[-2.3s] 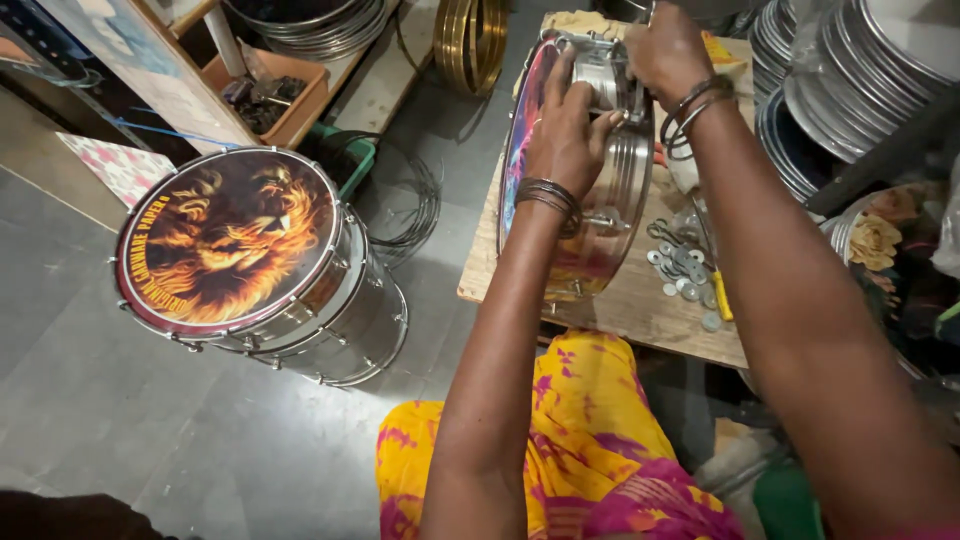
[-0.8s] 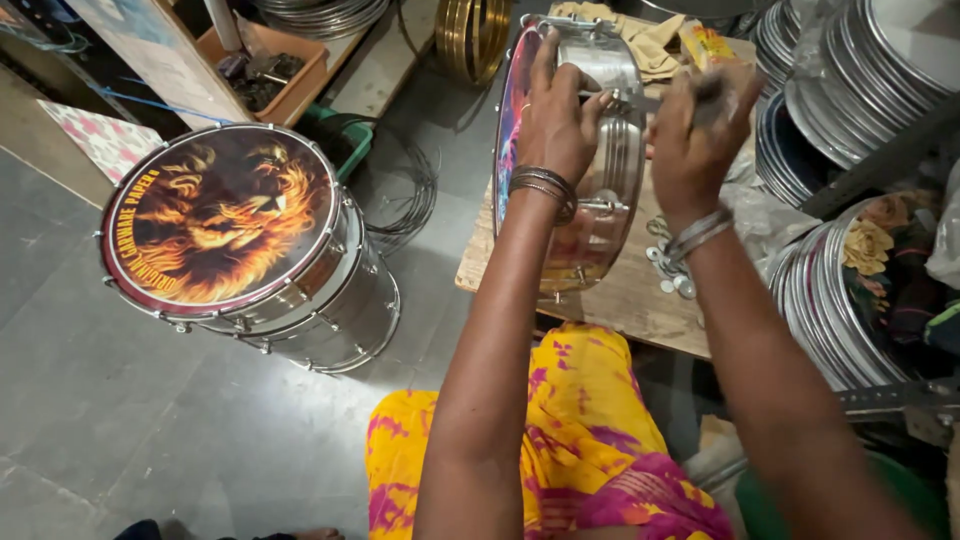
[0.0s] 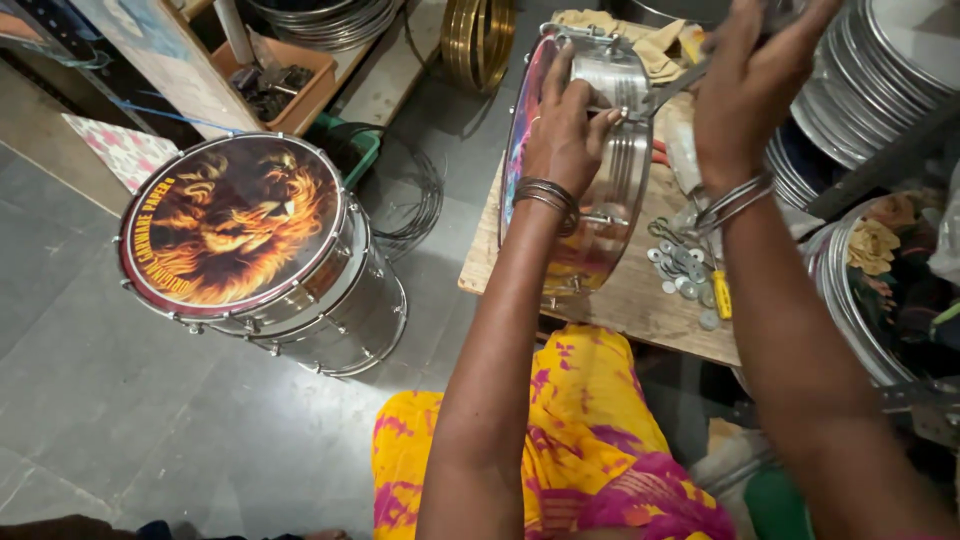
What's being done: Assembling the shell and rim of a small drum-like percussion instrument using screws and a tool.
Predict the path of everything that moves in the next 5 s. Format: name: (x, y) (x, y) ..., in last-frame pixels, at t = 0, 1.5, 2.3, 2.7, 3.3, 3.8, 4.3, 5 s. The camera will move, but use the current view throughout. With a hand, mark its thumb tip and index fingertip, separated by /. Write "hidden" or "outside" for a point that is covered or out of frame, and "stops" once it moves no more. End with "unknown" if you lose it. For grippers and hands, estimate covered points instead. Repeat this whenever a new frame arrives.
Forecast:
steel spanner: (702, 69) (725, 76) (708, 147) (689, 146) (743, 103) (685, 156) (679, 155) (672, 137)
left hand: (613, 114)/(592, 107) (623, 125)/(601, 118) (623, 115)/(598, 107) (621, 115)/(597, 105) (635, 131)/(609, 121) (621, 126)/(595, 119) (614, 119)/(591, 110) (608, 120)/(585, 114)
right hand: (748, 3)/outside (755, 27)/outside (702, 137)/(726, 141) (681, 137)/(706, 140) (773, 81)/(852, 40) (703, 138)/(735, 135) (693, 142)/(725, 136) (694, 128)/(723, 121)

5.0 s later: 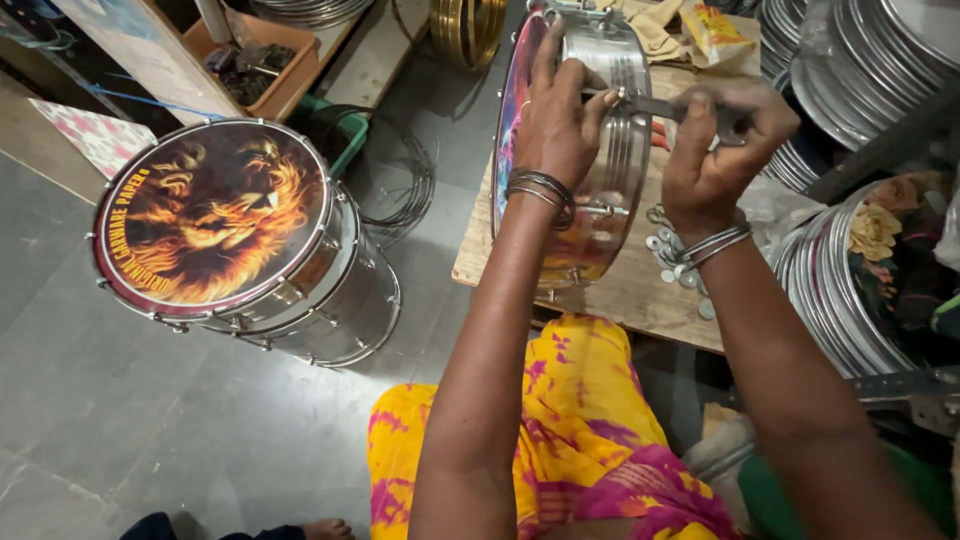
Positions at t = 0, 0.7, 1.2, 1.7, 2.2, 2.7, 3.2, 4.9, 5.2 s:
small steel drum with colourful head: (573, 145) (572, 144) (578, 150) (580, 150) (581, 149) (591, 148) (602, 159) (627, 146) (630, 145)
steel spanner: (678, 111) (659, 57) (712, 41) (691, 125) (665, 75) (630, 25) outside hidden (668, 42)
left hand: (610, 94)/(585, 88) (604, 99)/(583, 91) (628, 113)/(601, 103) (623, 101)/(596, 95) (603, 97)/(584, 88) (618, 115)/(600, 101) (622, 137)/(603, 125) (613, 69)/(595, 38) (614, 68)/(607, 33)
right hand: (702, 102)/(733, 94) outside outside (701, 104)/(735, 108) (701, 4)/outside outside outside unknown

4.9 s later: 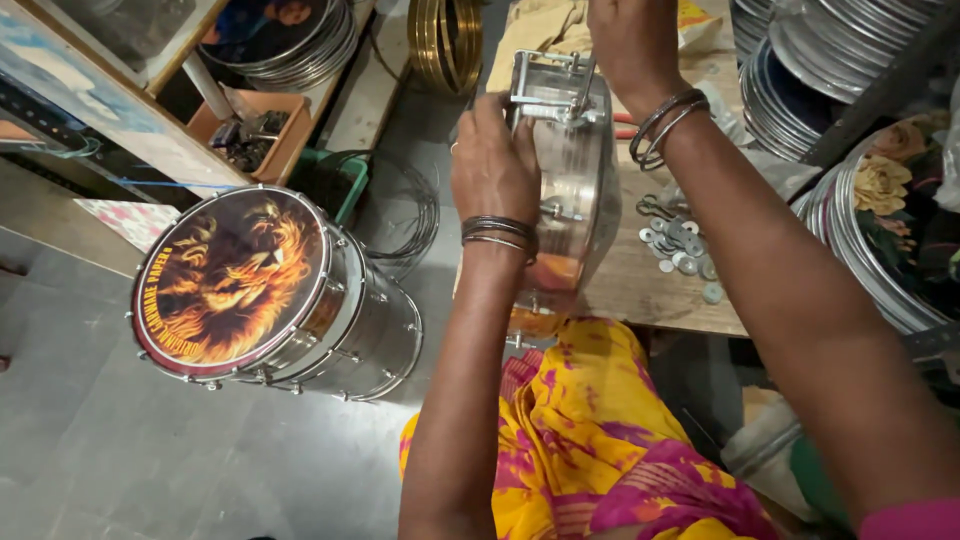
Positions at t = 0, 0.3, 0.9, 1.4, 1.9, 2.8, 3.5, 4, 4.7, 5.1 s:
steel spanner: hidden (595, 73) (596, 55) (588, 66) (589, 75) (592, 91) (598, 100) (603, 99) (618, 99) (626, 99)
left hand: (525, 124)/(502, 98) (525, 123)/(511, 93) (508, 116)/(493, 87) (507, 118)/(492, 92) (509, 123)/(493, 94) (503, 122)/(486, 97) (502, 118)/(484, 94) (506, 119)/(489, 92) (510, 78)/(491, 85) (501, 93)/(488, 64)

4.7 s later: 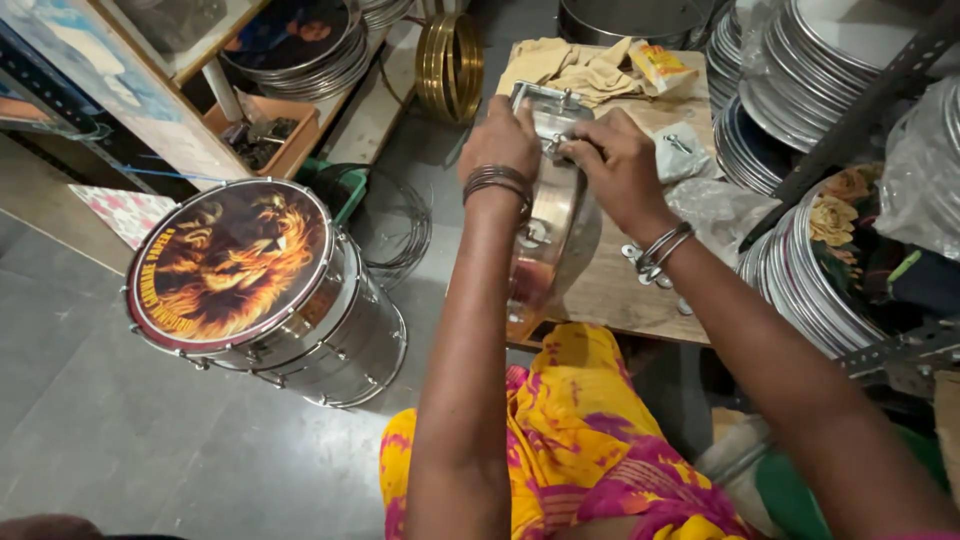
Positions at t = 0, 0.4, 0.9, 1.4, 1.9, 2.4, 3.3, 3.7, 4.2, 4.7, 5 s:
small steel drum with colourful head: (546, 207) (550, 209) (555, 216) (555, 217) (552, 215) (550, 209) (555, 217) (558, 217) (558, 223) (553, 242) (585, 237)
steel spanner: (620, 126) (627, 127) hidden hidden hidden hidden (630, 192) (629, 194) (631, 247) (615, 360) (599, 376)
left hand: (527, 101)/(508, 107) (518, 114)/(507, 89) (543, 121)/(544, 88) (540, 122)/(541, 90) (536, 122)/(536, 86) (534, 119)/(534, 85) (541, 123)/(539, 87) (542, 127)/(540, 91) (546, 124)/(512, 116) (547, 143)/(528, 139) (611, 174)/(602, 152)
right hand: (576, 138)/(578, 128) (595, 111)/(597, 101) (587, 103)/(596, 104) (581, 107)/(590, 107) (575, 103)/(583, 102) (575, 101)/(580, 99) (579, 108)/(584, 105) (580, 113)/(584, 104) (615, 160)/(610, 159) (575, 323)/(565, 324) (570, 313)/(566, 314)

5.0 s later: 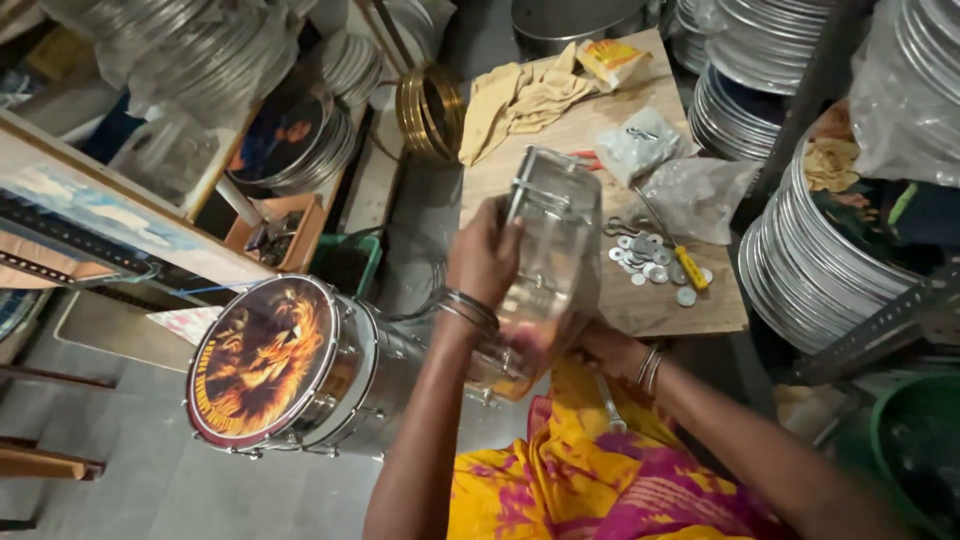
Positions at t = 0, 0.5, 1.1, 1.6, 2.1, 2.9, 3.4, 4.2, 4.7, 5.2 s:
small steel drum with colourful head: (537, 270) (541, 233) (490, 253) (478, 263) (474, 261) (461, 258) stops
steel spanner: (606, 393) (621, 328) (614, 305) (575, 239) (505, 243) (454, 197) (503, 119) (462, 195) (450, 146) (444, 143)
left hand: (516, 219)/(504, 201) (493, 287)/(484, 257) (460, 233)/(411, 195) (440, 226)/(422, 200) (440, 221)/(422, 199) (436, 223)/(416, 201) (436, 227)/(418, 201) (433, 222)/(416, 197) stops
right hand: (561, 338)/(557, 340) (600, 272)/(593, 257) (569, 258)/(557, 214) (563, 139)/(552, 136) (546, 143)/(533, 158) (463, 139)/(448, 133) (456, 72)/(465, 72) (470, 157)/(467, 152) (412, 129)/(452, 153) (430, 164)/(438, 162)

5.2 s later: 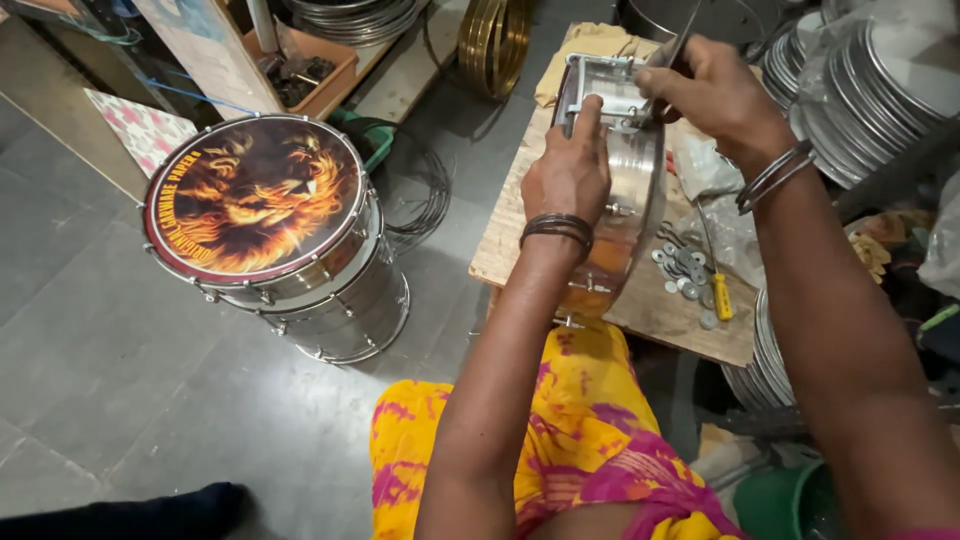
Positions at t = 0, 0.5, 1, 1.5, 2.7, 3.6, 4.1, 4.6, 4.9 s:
small steel drum with colourful head: (606, 186) (610, 183) (608, 183) (614, 183) (627, 178) stops
steel spanner: (672, 60) (674, 49) (664, 45) (711, 83) (811, 105) (751, 108) (734, 131) (703, 71) hidden
left hand: (603, 132)/(596, 96) (604, 132)/(597, 95) (600, 128)/(593, 93) (604, 127)/(596, 92) (648, 128)/(643, 90) (633, 137)/(649, 89) (625, 141)/(639, 85) (622, 138)/(635, 89) (634, 136)/(646, 91)
right hand: (644, 75)/(645, 77) (680, 16)/(660, 31) (678, 52)/(655, 66) (723, 59)/(703, 42) (823, 108)/(958, 28) (764, 107)/(807, 75) (729, 144)/(769, 105) (716, 12)/(721, 19) unknown

